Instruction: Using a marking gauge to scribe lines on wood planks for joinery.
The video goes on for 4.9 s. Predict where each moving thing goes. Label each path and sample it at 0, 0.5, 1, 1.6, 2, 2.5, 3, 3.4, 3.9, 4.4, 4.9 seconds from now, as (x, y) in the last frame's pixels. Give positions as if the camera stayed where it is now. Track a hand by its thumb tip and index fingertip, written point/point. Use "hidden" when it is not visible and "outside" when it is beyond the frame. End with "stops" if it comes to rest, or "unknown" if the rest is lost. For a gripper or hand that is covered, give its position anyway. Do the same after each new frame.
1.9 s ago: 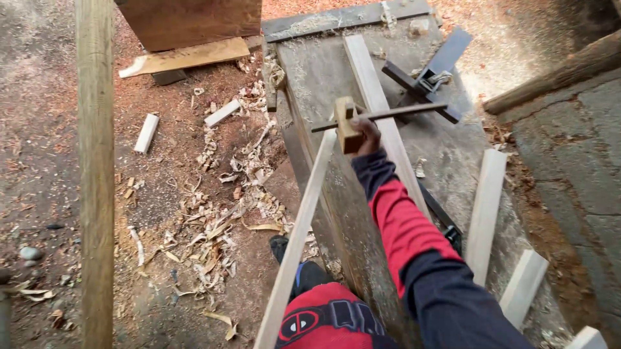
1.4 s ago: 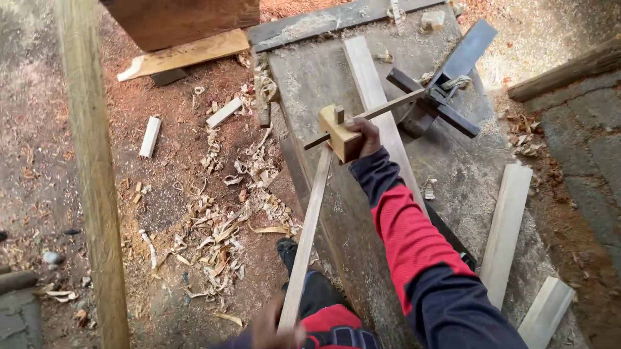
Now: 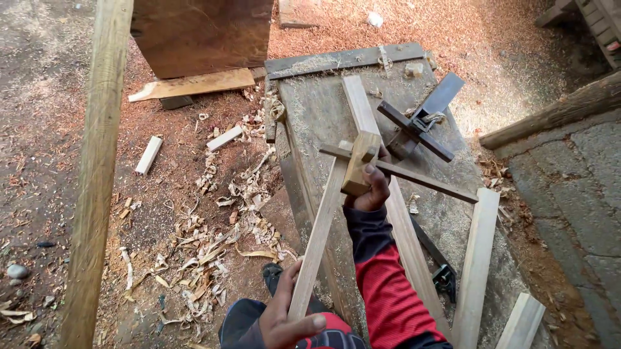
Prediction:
wooden marking gauge: (361, 163) (378, 156) (375, 150) (369, 159) (353, 190) (371, 175) (386, 183) (394, 165) (385, 178) (444, 206) (509, 294)
long pale wood plank: (314, 250) (330, 224) (327, 215) (323, 221) (316, 254) (322, 240) (330, 238) (334, 238) (331, 238) (346, 225) (374, 225)
left hand: (316, 317)/(302, 259) (341, 249)/(323, 193) (331, 253)/(320, 193) (330, 247)/(318, 187) (331, 256)/(320, 215) (335, 257)/(326, 202) (336, 261)/(329, 204) (337, 266)/(330, 207) (332, 267)/(326, 210) (357, 252)/(344, 204) (395, 272)/(414, 268)
right hand: (374, 170)/(374, 140) (392, 162)/(394, 137) (378, 164)/(386, 151) (378, 172)/(379, 145) (359, 190)/(359, 171) (382, 179)/(384, 150) (402, 189)/(399, 175) (406, 173)/(402, 155) (399, 196)/(395, 180) (463, 216)/(457, 195) (539, 314)/(528, 283)

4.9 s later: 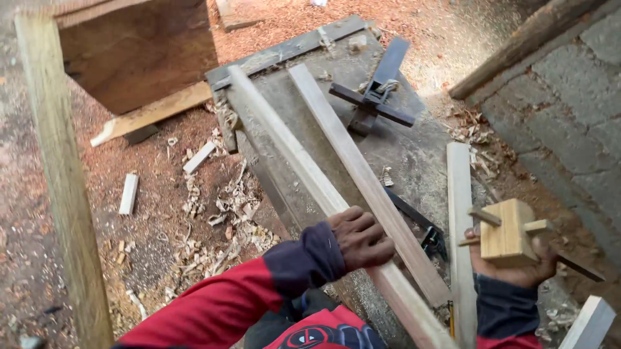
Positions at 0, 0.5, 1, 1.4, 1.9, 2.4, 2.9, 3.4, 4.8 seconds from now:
wooden marking gauge: (507, 232) (470, 283) (482, 290) (508, 321) (511, 330) (487, 322) (503, 326) (489, 342) (466, 337)
long pale wood plank: (340, 210) (335, 227) (323, 199) (353, 211) (353, 211) (353, 211) (353, 211) (353, 211) (332, 216)
long pale wood plank: (369, 184) (369, 184) (369, 184) (367, 173) (362, 182) (372, 195) (360, 197) (344, 194) (356, 189)
left hand: (378, 249)/(394, 239) (365, 294)/(371, 287) (357, 276)/(368, 255) (366, 182)/(382, 176) (370, 189)/(375, 187) (373, 196)/(396, 184) (360, 196)/(377, 182) (362, 194)/(365, 191) (367, 242)/(322, 213)
right hand: (541, 244)/(525, 215) (492, 297)/(475, 271) (500, 304)/(490, 276) (529, 344)/(519, 306) outside/(524, 321) (505, 335)/(494, 302) (519, 341)/(511, 305) outside/(464, 308) (484, 346)/(453, 306)

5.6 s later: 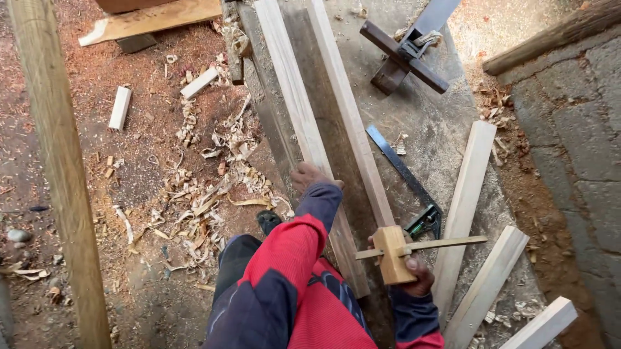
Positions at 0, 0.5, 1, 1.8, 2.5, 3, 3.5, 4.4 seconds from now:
wooden marking gauge: (393, 254) (386, 269) (361, 298) (385, 304) (457, 300) (466, 306) (467, 298) (437, 300)
long pale wood plank: (312, 150) (308, 145) (321, 151) (338, 149) (470, 165) (471, 181) (465, 175) (412, 160)
left hand: (340, 183)/(304, 169) (347, 182)/(309, 168) (345, 201)/(322, 174) (345, 185)/(325, 151) (414, 203)/(418, 159) (415, 212)/(421, 189) (418, 209)/(425, 187) (405, 188)/(374, 157)
right hand: (408, 261)/(391, 224) (398, 277)/(387, 244) (371, 339)/(364, 306) (400, 319)/(394, 287) (473, 314)/(457, 280) (481, 318)/(462, 280) (483, 308)/(460, 273) (445, 324)/(435, 297)

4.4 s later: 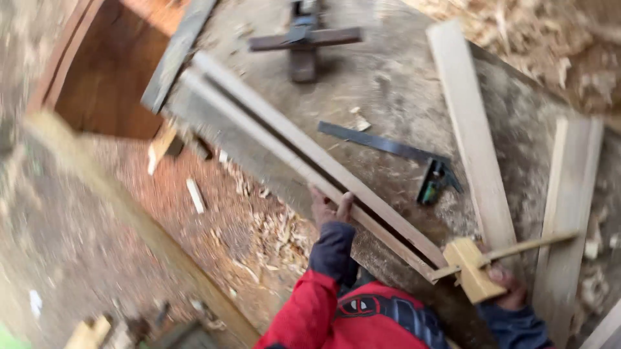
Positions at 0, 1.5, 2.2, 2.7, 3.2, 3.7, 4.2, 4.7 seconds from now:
wooden marking gauge: (473, 269) (499, 336) outside (494, 304) (475, 311) outside outside outside
long pale wood plank: (310, 176) (314, 200) (308, 180) (311, 188) stops
long pale wood plank: (322, 162) (322, 162) (322, 162) (322, 162) (321, 181) (295, 203) (292, 187) (246, 219)
left hand: (348, 191)/(307, 181) (272, 216)/(279, 192) (299, 184)/(307, 177) (344, 229)/(360, 208) (404, 274)/(409, 248) (375, 312)/(366, 288) (324, 323)/(285, 262) (234, 339)/(242, 306)
right hand: (492, 295)/(472, 265) outside/(500, 300) outside/(532, 334) (520, 316)/(508, 275) (517, 323)/(482, 279) outside/(425, 343) (450, 324)/(420, 310) (364, 341)/(333, 314)

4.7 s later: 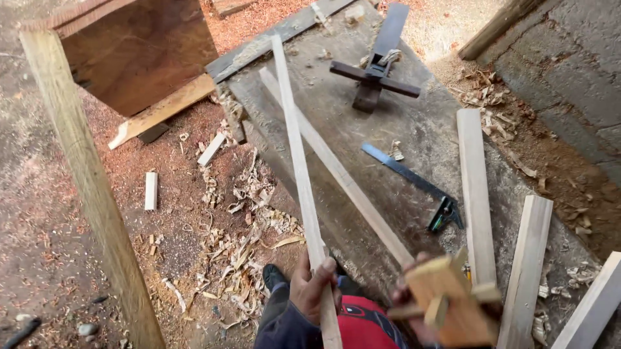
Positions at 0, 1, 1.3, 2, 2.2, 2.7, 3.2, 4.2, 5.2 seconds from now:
wooden marking gauge: (448, 301) (280, 268) (262, 268) (274, 260) (279, 276) (278, 246) (278, 253) (264, 260) (286, 254)
long pale wood plank: (305, 189) (293, 168) (280, 160) (291, 163) (287, 164) (291, 162) (294, 165) (289, 165) (299, 162)
left hand: (328, 264)/(320, 247) (266, 205)/(293, 222) (252, 193)/(276, 210) (270, 189)/(285, 206) (269, 185)/(287, 200) (268, 184)/(289, 196) (269, 186)/(292, 193) (267, 191)/(287, 200) (280, 188)/(296, 198)
right hand: (452, 281)/(417, 264) (291, 277)/(291, 229) (264, 272)/(274, 229) (276, 266)/(284, 225) (284, 270)/(298, 230) (282, 254)/(291, 218) (281, 254)/(291, 219) (265, 277)/(284, 247) (296, 264)/(300, 235)

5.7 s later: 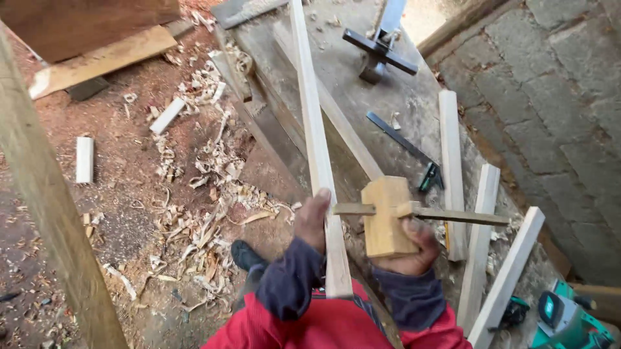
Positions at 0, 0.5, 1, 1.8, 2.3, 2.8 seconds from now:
wooden marking gauge: (389, 215) (398, 148) (325, 101) (338, 104) (339, 100) (338, 84)
long pale wood plank: (315, 138) (316, 144) (312, 134) (322, 127) (324, 124) (323, 119)
left hand: (322, 197)/(330, 209) (325, 209)/(334, 212) (329, 210)/(336, 207) (342, 209)/(347, 211) (342, 205)/(348, 204) (344, 204)/(348, 202)
right hand: (415, 228)/(399, 200) (428, 151)/(403, 121) (335, 93)/(325, 86) (339, 91)/(341, 84) (341, 94)/(343, 84) (355, 91)/(345, 80)

